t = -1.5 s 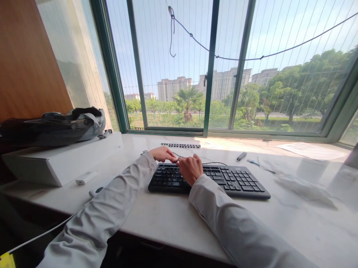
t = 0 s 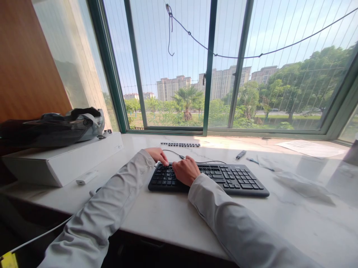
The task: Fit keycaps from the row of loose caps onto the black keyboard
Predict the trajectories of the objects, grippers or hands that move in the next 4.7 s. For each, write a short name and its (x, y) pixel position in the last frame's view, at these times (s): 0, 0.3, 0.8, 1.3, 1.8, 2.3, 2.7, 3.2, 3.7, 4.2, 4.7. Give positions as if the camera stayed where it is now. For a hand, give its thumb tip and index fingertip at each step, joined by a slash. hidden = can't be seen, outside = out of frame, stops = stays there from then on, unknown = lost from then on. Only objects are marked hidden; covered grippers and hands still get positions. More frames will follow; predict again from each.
right hand: (176, 166)/(177, 170) (173, 168)/(176, 173) (171, 169)/(175, 173) stops

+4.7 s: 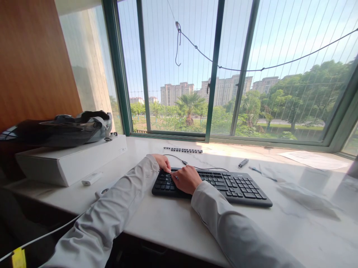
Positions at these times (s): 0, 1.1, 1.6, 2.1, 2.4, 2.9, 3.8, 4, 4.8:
black keycap: hidden hidden hidden hidden (168, 146) (183, 157) (183, 162) (182, 163) (176, 172)
left hand: (172, 174)/(170, 172) (165, 158)/(163, 157) (171, 150)/(167, 153) (174, 147)/(171, 148) (173, 145)/(169, 147) (184, 157)/(179, 160) (185, 164)/(183, 163) (184, 165)/(182, 164) (176, 172)/(174, 170)
right hand: (173, 174)/(177, 179) (180, 171)/(181, 175) (184, 173)/(184, 175) (183, 173)/(183, 175) (184, 172)/(185, 174) (188, 163)/(193, 158) (184, 166)/(186, 164) (183, 166)/(185, 165) (180, 170)/(184, 174)

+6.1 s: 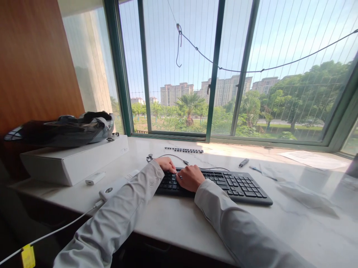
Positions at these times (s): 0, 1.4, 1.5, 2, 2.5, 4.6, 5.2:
black keycap: hidden hidden hidden hidden (175, 149) (189, 164) (184, 162)
left hand: (177, 174)/(175, 173) (171, 163)/(169, 163) (171, 163)/(169, 162) (175, 149)/(173, 149) (175, 151)/(174, 151) (187, 165)/(187, 164) (184, 166)/(184, 163)
right hand: (178, 174)/(183, 178) (181, 171)/(184, 174) (182, 172)/(184, 174) (184, 175)/(184, 175) (184, 176)/(184, 176) (190, 165)/(193, 164) (190, 166)/(190, 165)

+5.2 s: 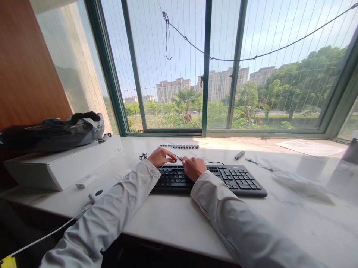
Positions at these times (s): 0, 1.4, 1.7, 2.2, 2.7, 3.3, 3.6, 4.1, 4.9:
black keycap: (177, 159) (176, 167) (175, 167) (175, 170) (174, 170) (173, 171) (174, 170) hidden hidden
left hand: (177, 162)/(178, 160) (174, 170)/(176, 167) (175, 171)/(176, 165) (174, 171)/(174, 167) (174, 170)/(173, 168) (173, 171)/(173, 169) (174, 170)/(173, 168) (167, 158)/(166, 157) (169, 153)/(166, 153)
right hand: (183, 162)/(185, 161) (179, 168)/(181, 169) (178, 170)/(180, 172) (177, 171)/(180, 173) (176, 171)/(179, 172) (175, 172)/(178, 173) (175, 169)/(179, 171) (176, 169)/(179, 172) (183, 167)/(182, 165)

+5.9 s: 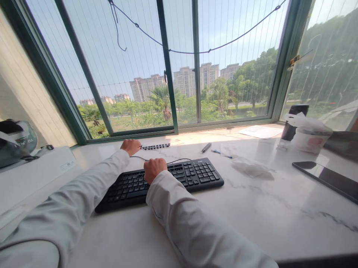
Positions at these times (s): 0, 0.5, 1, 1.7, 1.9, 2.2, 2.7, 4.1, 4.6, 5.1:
black keycap: (140, 147) (145, 161) (143, 161) (143, 164) (142, 164) (142, 165) (142, 168) (140, 175) stops
left hand: (141, 147)/(139, 150) (143, 161)/(143, 162) (141, 162)/(142, 163) (139, 166)/(143, 166) (139, 166)/(143, 163) (139, 170)/(143, 163) (137, 174)/(141, 169) (137, 176)/(135, 177) (138, 178)/(133, 178) (137, 174)/(136, 175)
right hand: (147, 171)/(146, 169) (150, 162)/(154, 163) (144, 162)/(150, 162) (144, 166)/(148, 164) (144, 166)/(147, 163) (143, 168)/(146, 163) (145, 168)/(146, 165) (144, 176)/(148, 177) (142, 178)/(147, 177) (144, 174)/(147, 175)

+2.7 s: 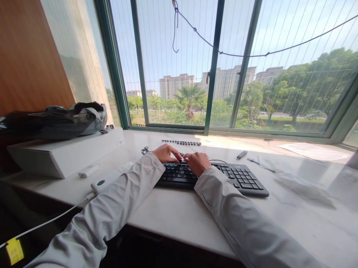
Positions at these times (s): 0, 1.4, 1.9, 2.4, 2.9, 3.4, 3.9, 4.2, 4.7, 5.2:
black keycap: hidden hidden hidden hidden hidden hidden (179, 142) (180, 142) (183, 138) (184, 153)
left hand: (180, 163)/(182, 159) (179, 165)/(176, 165) (180, 166)/(175, 166) (179, 163)/(177, 164) (173, 152)/(169, 155) (171, 147)/(166, 150) (178, 144)/(177, 143) (179, 144)/(177, 144) (183, 138)/(180, 139) (182, 154)/(182, 155)
right hand: (186, 159)/(185, 158) (186, 166)/(187, 168) (184, 168)/(186, 168) (185, 165)/(186, 166) (190, 159)/(185, 157) (186, 165)/(181, 164) (189, 164)/(188, 164) (189, 164)/(188, 163) (195, 157)/(194, 158) (189, 154)/(192, 151)

